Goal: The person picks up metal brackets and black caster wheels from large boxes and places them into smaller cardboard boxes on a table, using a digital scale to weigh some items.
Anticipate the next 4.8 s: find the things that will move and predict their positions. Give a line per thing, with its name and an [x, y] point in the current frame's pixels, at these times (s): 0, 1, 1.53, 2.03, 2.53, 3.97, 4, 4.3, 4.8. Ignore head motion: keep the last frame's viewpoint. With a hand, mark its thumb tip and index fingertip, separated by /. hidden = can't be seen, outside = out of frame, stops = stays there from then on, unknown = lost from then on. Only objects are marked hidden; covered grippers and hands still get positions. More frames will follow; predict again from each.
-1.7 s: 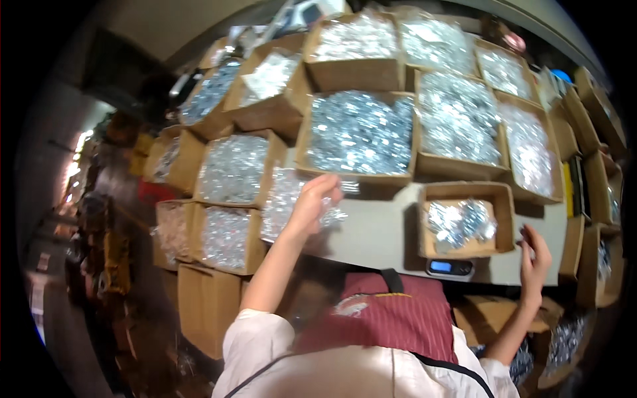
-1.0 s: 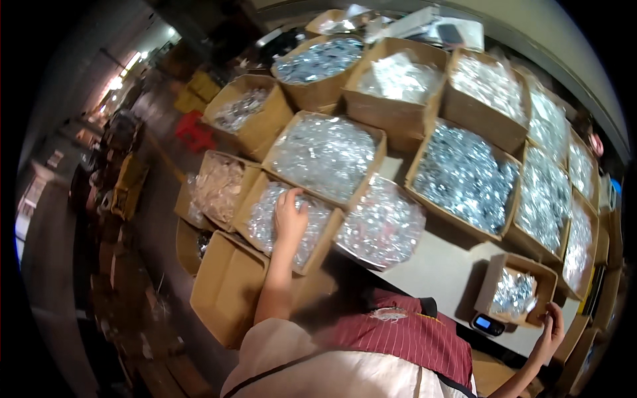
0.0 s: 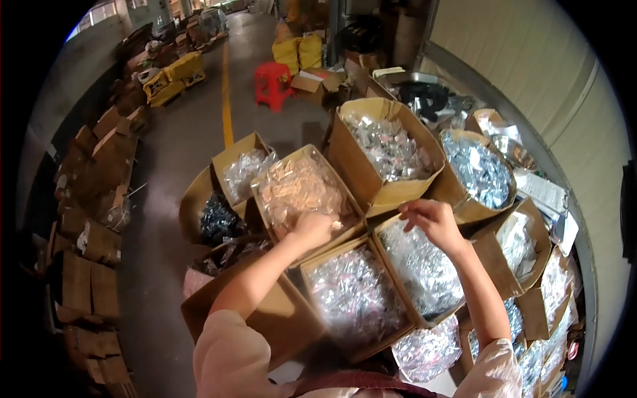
small bag of wooden dowels: [328, 223] [255, 228] [254, 267] [303, 258] [483, 376] hidden hidden hidden hidden
small bag of metal brackets: hidden hidden [416, 158] [443, 196] outside hidden hidden hidden hidden
left hand: [329, 229]/[340, 216] [247, 220]/[248, 231] [246, 255]/[254, 259] [294, 252]/[300, 257] [483, 369]/[481, 372] [319, 396]/[322, 391] [308, 394]/[311, 391] [231, 374]/[230, 374] [196, 251]/[199, 249]
right hand: [411, 215]/[405, 207] [415, 160]/[420, 156] [417, 161]/[420, 158] [457, 194]/[443, 190] [517, 396]/[514, 391] outside outside outside/[248, 397] [212, 335]/[213, 324]

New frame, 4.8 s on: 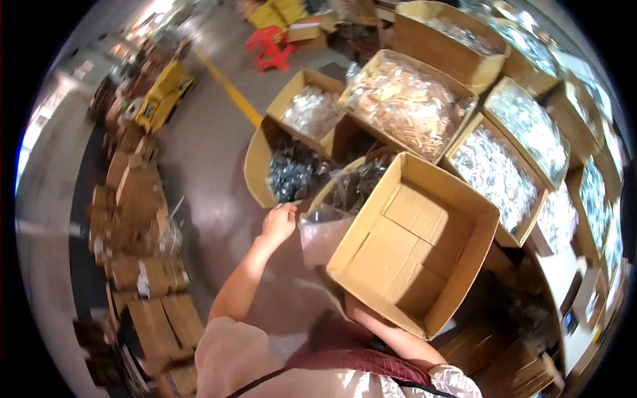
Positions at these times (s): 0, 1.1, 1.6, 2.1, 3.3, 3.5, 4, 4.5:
large open cardboard box: [413, 244] [413, 244] [418, 233] [453, 330] [576, 338] [581, 339] [588, 328] [588, 322]
bag of black caster wheels: hidden [316, 201] [540, 343] stops
bag of black caster wheels: hidden [448, 283] [551, 310] stops
bag of black caster wheels: hidden hidden hidden hidden hidden hidden outside [517, 371]
left hand: [292, 213]/[293, 210] [297, 200]/[344, 169] [346, 254]/[362, 243] [364, 333]/[392, 315] [579, 326]/[580, 319] [586, 329]/[588, 320] [597, 304]/[596, 302] [599, 296]/[598, 296]
right hand: [358, 296]/[353, 283] [375, 345]/[427, 326] outside outside [525, 370]/[536, 367] [525, 374]/[530, 371] unknown

